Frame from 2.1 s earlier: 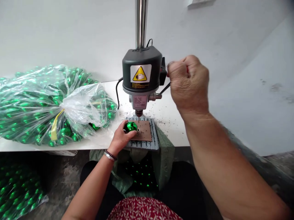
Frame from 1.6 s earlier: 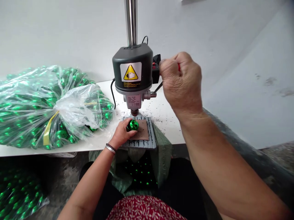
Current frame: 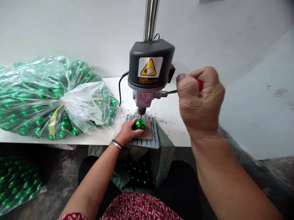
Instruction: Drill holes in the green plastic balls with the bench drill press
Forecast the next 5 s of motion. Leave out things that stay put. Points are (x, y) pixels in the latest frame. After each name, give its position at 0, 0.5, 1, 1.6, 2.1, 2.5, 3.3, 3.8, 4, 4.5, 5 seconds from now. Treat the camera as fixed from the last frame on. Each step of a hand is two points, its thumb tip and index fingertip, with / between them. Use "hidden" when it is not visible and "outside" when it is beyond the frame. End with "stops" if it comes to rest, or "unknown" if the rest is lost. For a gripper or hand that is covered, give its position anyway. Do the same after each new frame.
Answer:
drill press feed lever with red knob: (175, 92) (172, 99) (170, 104) (177, 82) (176, 82) (177, 82) (176, 82) (176, 84) (176, 84) (177, 84) (177, 90)
shiny green plastic ball: hidden hidden hidden hidden hidden hidden (115, 131) (134, 122) (137, 123) (140, 125) (141, 125)
left hand: (142, 131)/(140, 120) (143, 131)/(142, 121) (143, 132)/(141, 122) (140, 136)/(140, 123) (103, 127)/(106, 124) unknown
right hand: (182, 75)/(184, 87) (176, 96)/(180, 104) (171, 109)/(173, 113) (179, 54)/(180, 72) (182, 54)/(178, 71) (180, 54)/(178, 70) (181, 54)/(180, 70) (180, 52)/(188, 70) (181, 52)/(190, 70) (181, 54)/(187, 72) (181, 73)/(183, 85)

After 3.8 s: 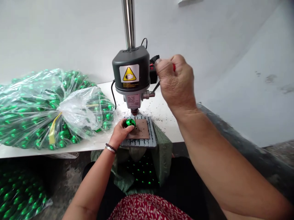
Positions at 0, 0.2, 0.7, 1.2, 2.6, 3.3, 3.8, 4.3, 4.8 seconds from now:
drill press feed lever with red knob: (158, 85) (158, 85) (158, 85) (158, 90) (157, 93) (158, 88) (159, 85) stops
shiny green plastic ball: (130, 123) (133, 124) (136, 126) (137, 126) (136, 126) hidden hidden hidden hidden
shiny green plastic ball: hidden hidden hidden hidden hidden hidden (107, 136) (126, 127) (133, 125)
left hand: (133, 126)/(130, 120) (135, 127)/(132, 121) (138, 131)/(136, 120) (140, 131)/(137, 121) (140, 132)/(137, 123) unknown
right hand: (156, 58)/(165, 72) (157, 58)/(166, 72) (157, 60)/(165, 74) (158, 76)/(163, 85) (159, 84)/(163, 92) unknown

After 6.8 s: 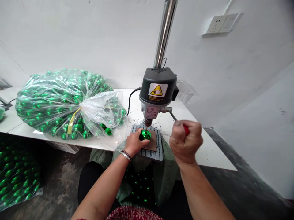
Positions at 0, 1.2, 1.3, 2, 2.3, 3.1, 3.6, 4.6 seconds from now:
drill press feed lever with red knob: (175, 118) (178, 104) (178, 104) (178, 105) (178, 105) (178, 106) (180, 106) (175, 113)
shiny green plastic ball: (108, 131) (109, 134) (111, 136) (137, 138) (140, 135) (144, 134) stops
left hand: (148, 141)/(145, 133) (113, 136)/(110, 131) (112, 138)/(111, 133) (138, 144)/(134, 133) (141, 139)/(139, 131) (145, 139)/(145, 129) (148, 141)/(146, 129) (147, 142)/(146, 130)
right hand: (177, 119)/(177, 123) (180, 91)/(184, 97) (180, 91)/(184, 97) (182, 88)/(186, 97) (182, 89)/(185, 97) (182, 86)/(185, 97) (183, 90)/(185, 100) (180, 112)/(182, 118)

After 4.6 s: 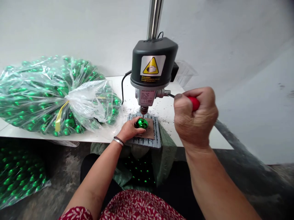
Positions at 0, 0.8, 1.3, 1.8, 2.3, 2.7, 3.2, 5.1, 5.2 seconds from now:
drill press feed lever with red knob: (174, 97) (177, 88) (179, 82) (179, 82) (178, 82) (178, 82) (178, 83) hidden (179, 93)
shiny green plastic ball: (142, 124) (141, 124) (142, 165) hidden hidden hidden hidden hidden hidden
shiny green plastic ball: hidden hidden hidden hidden (115, 129) (101, 133) (131, 123) (142, 124) (143, 124)
left hand: (144, 131)/(143, 119) (144, 131)/(142, 119) (123, 140)/(126, 133) (115, 126)/(112, 122) (116, 128)/(113, 123) (106, 134)/(103, 123) (133, 125)/(130, 117) (146, 129)/(141, 120) (145, 128)/(141, 119)
right hand: (179, 95)/(182, 101) (178, 74)/(182, 84) (183, 58)/(185, 71) (184, 57)/(187, 71) (184, 57)/(187, 69) stops

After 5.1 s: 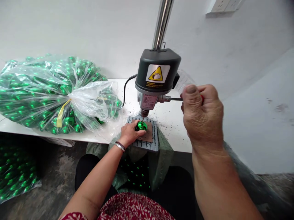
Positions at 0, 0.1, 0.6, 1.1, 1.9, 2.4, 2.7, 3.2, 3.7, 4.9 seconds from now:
drill press feed lever with red knob: hidden (181, 100) (179, 100) (178, 101) (176, 107) (172, 112) (177, 99) (180, 93) (181, 92) (180, 86)
shiny green plastic ball: (142, 126) (142, 127) (141, 127) (141, 127) (141, 127) (141, 128) (141, 127) (140, 174) hidden hidden
left hand: (145, 131)/(140, 122) (144, 131)/(140, 122) (145, 131)/(141, 124) (145, 130)/(139, 124) (145, 130)/(139, 124) (145, 130)/(140, 124) (145, 131)/(140, 125) (121, 136)/(122, 132) (120, 114)/(118, 112) (136, 138)/(131, 128)

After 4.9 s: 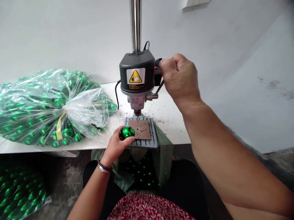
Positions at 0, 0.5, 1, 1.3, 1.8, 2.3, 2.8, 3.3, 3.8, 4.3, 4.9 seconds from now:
drill press feed lever with red knob: (162, 84) (161, 84) (161, 85) (161, 85) (163, 81) (164, 87) (161, 96) (161, 97) (161, 101) (161, 108) (162, 86)
shiny green plastic ball: (128, 133) (131, 125) (134, 125) (138, 126) (138, 127) (139, 127) (139, 127) (139, 127) (139, 127) (139, 127) (138, 138)
left hand: (134, 138)/(128, 130) (134, 126)/(129, 123) (137, 128)/(132, 122) (139, 131)/(136, 122) (141, 132)/(137, 123) (141, 132)/(137, 123) (141, 132)/(137, 123) (141, 132)/(137, 123) (141, 133)/(137, 124) (142, 133)/(137, 124) (139, 147)/(135, 133)
right hand: (163, 62)/(170, 75) (164, 55)/(171, 66) (163, 54)/(172, 65) (163, 54)/(173, 65) (162, 58)/(169, 68) (164, 72)/(172, 78) (166, 86)/(171, 91) (166, 94)/(168, 98) (164, 103)/(165, 105) (160, 115)/(163, 115) (163, 65)/(166, 72)

